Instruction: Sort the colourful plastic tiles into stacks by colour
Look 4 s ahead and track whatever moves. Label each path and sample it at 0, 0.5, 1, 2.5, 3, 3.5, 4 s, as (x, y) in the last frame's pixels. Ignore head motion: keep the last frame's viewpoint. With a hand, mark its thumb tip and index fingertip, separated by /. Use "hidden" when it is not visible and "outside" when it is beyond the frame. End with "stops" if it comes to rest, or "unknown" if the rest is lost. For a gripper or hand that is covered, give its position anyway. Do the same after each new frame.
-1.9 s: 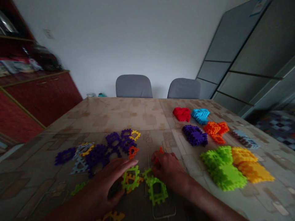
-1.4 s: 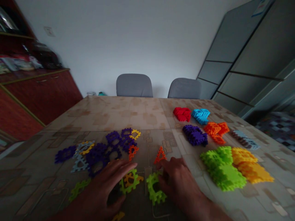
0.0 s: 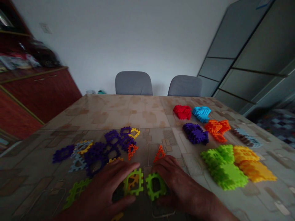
green square tile with arched hole: (134, 182) (158, 185) (139, 183) (137, 175) (158, 185) stops
left hand: (129, 191)/(137, 165) (157, 192)/(164, 165) (138, 190)/(141, 167) (137, 181)/(137, 160) (167, 199)/(162, 168) (144, 202)/(144, 171) (147, 184)/(148, 188)
right hand: (158, 210)/(152, 179) (172, 174)/(165, 164) (155, 205)/(149, 178) (156, 208)/(151, 176) (169, 167)/(163, 162) (162, 206)/(151, 171) (162, 202)/(154, 177)

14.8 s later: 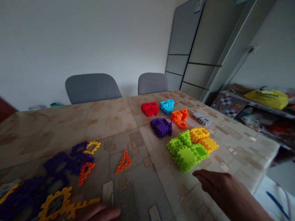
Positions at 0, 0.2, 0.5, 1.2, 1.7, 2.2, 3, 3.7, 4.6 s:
orange lattice triangle tile: (124, 163) (124, 163) (124, 163) (124, 163) (124, 163) (124, 163) (124, 163) (124, 163) (110, 172)
right hand: (201, 174)/(194, 179) (197, 177)/(190, 181) (195, 175)/(188, 179) (193, 171)/(189, 178) (195, 171)/(193, 181) (196, 172)/(196, 183) (182, 178)/(180, 191) (142, 197)/(122, 197) (116, 180)/(104, 172)

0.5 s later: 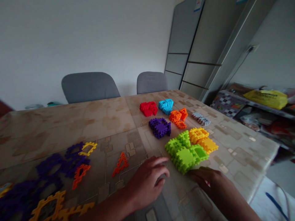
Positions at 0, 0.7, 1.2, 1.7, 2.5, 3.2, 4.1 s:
orange lattice triangle tile: (121, 164) (121, 164) (121, 164) (121, 164) (121, 164) (121, 164) (107, 174)
left hand: (156, 180)/(167, 180) (163, 178)/(173, 178) (163, 168)/(176, 170) (159, 165)/(171, 167) (155, 164)/(166, 163) outside outside
right hand: (194, 176)/(187, 180) (192, 173)/(188, 179) (193, 173)/(192, 183) (195, 173)/(195, 185) (181, 180)/(178, 193) (139, 201)/(118, 201) (112, 182)/(100, 174)

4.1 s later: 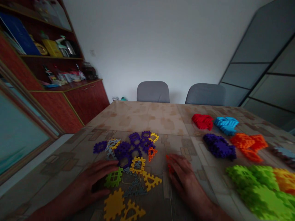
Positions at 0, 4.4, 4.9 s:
right hand: (173, 173)/(165, 161) (228, 161)/(231, 171) (229, 161)/(230, 170)

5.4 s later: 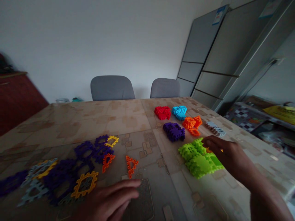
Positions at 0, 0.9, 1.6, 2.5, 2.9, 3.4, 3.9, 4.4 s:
orange lattice triangle tile: (131, 166) (131, 166) (131, 166) (131, 166) (131, 166) (131, 166) (131, 166) (123, 172)
purple square frame tile: (12, 183) (12, 183) (12, 183) (12, 183) (12, 183) (12, 183) (8, 183) (19, 182)
grey triangle tile: (34, 193) (34, 193) (34, 193) (34, 193) (34, 193) (34, 193) (34, 193) (49, 197)
right hand: (206, 141)/(203, 146) (192, 147)/(191, 154) (204, 143)/(200, 148) (206, 141)/(202, 138) (201, 145)/(202, 140) (204, 142)/(203, 139) (140, 200)/(128, 168) (118, 167)/(115, 155)

